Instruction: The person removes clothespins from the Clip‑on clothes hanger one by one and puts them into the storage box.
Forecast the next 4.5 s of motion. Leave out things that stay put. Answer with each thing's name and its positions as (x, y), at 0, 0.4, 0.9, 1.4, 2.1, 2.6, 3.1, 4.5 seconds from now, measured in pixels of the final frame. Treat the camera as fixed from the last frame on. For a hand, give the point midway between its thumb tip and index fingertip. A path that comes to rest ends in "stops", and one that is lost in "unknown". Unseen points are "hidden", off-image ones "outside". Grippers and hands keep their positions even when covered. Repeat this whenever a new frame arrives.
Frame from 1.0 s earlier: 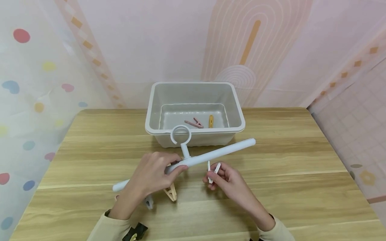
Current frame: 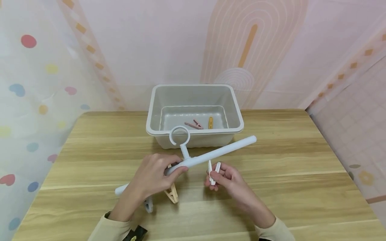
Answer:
white clothespin: (213, 173) (217, 172) (218, 164) (221, 161) (217, 168) (225, 170) (228, 158) (218, 116)
gray-blue clothespin: (148, 205) (148, 206) (148, 206) (150, 206) (156, 209) (152, 208) (149, 208) (148, 212)
right hand: (200, 173) (204, 173) (205, 166) (211, 165) (204, 167) (212, 169) (215, 158) (205, 118)

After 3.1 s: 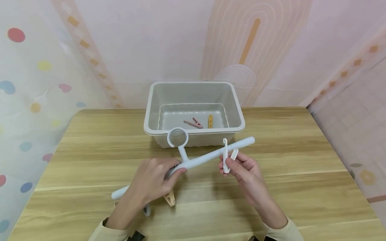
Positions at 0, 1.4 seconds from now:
white clothespin: (228, 159) (218, 115)
right hand: (215, 159) (204, 117)

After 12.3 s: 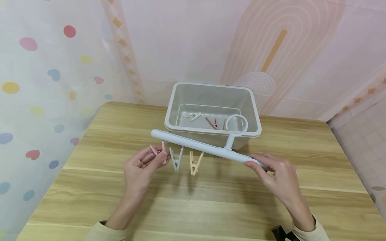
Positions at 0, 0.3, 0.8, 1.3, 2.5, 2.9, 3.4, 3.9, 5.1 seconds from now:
light pink clothespin: (160, 153) (157, 153) (156, 153) (157, 154) (159, 153) (161, 148) (159, 149) (162, 154) (157, 130)
left hand: (156, 151) (154, 153) (151, 153) (151, 157) (154, 155) (152, 151) (156, 149) (158, 153) (149, 134)
right hand: (238, 161) (239, 161) (240, 160) (239, 160) (242, 165) (237, 165) (239, 167) stops

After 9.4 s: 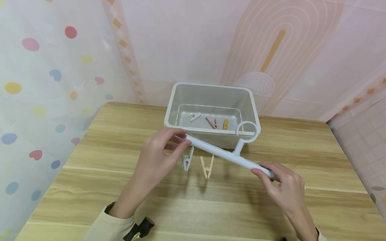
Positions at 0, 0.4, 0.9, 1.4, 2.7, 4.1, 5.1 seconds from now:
gray-blue clothespin: hidden (187, 160) (187, 159) (190, 157) (184, 153) stops

